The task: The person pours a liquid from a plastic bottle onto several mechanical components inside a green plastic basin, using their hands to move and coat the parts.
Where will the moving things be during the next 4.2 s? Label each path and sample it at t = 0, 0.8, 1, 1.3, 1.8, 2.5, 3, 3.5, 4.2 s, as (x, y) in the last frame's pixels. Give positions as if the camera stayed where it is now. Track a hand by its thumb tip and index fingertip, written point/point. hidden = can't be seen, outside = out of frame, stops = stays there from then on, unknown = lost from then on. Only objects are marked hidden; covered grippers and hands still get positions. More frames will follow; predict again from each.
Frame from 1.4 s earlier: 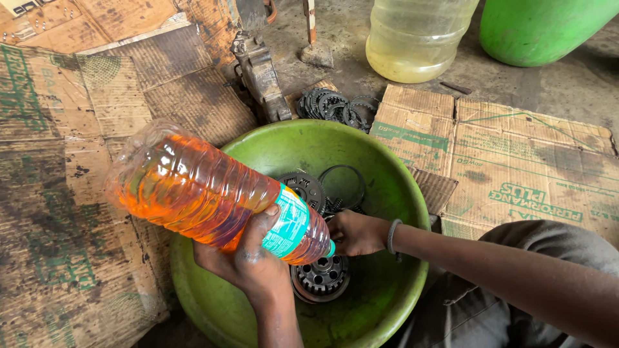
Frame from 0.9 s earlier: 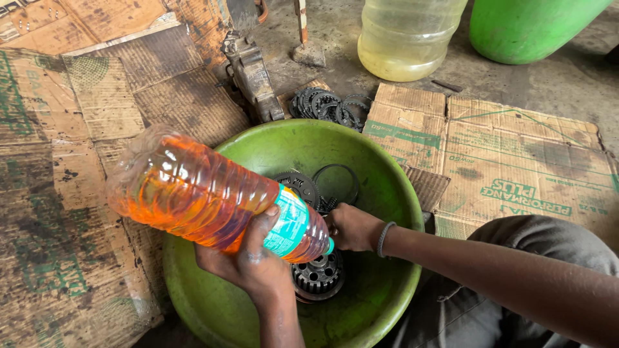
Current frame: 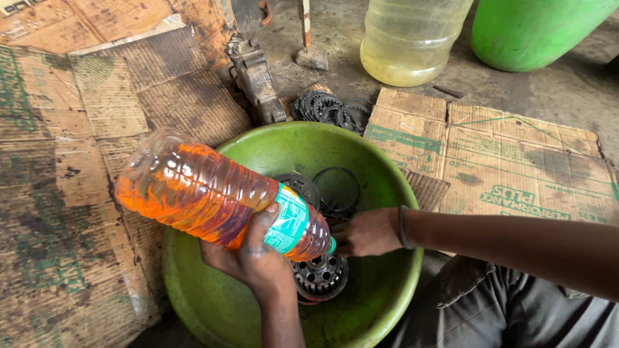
plastic bottle of orange liquid: (222, 200) (219, 210) (212, 209) (212, 207) (207, 204) (208, 204) (213, 201) (211, 202) (208, 213)
left hand: (268, 205)/(230, 188) (261, 214)/(227, 197) (258, 213)/(220, 198) (259, 210)/(220, 195) (256, 206)/(217, 193) (255, 208)/(218, 192) (266, 208)/(227, 194) (262, 208)/(222, 193) (257, 219)/(220, 201)
right hand: (352, 248)/(335, 246) (348, 252)/(328, 252) (348, 251)/(323, 249) (342, 252)/(320, 245) (322, 248)/(323, 240) (322, 248)/(308, 238) (321, 253)/(316, 239) (329, 252)/(319, 240) (325, 252)/(318, 243)

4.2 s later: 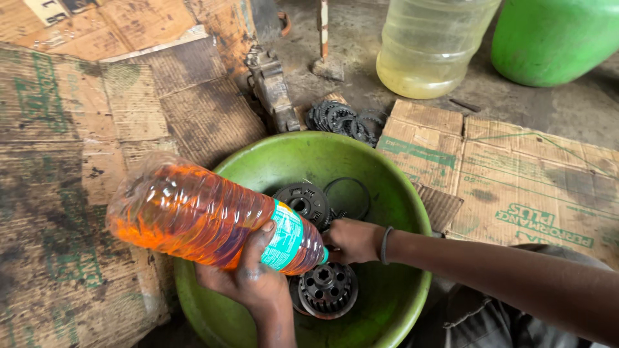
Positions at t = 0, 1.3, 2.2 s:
plastic bottle of orange liquid: (217, 218) (203, 216) (200, 219)
toothed metal clutch hub: (327, 288) (327, 288) (330, 306)
bunch of dark bolts and small metal parts: (336, 218) (335, 222) (340, 239)
left hand: (265, 226)/(229, 207) (252, 228)/(220, 209) (246, 227)/(211, 207)
right hand: (332, 259)/(326, 249) (331, 259)/(316, 253) (314, 302)/(304, 290)

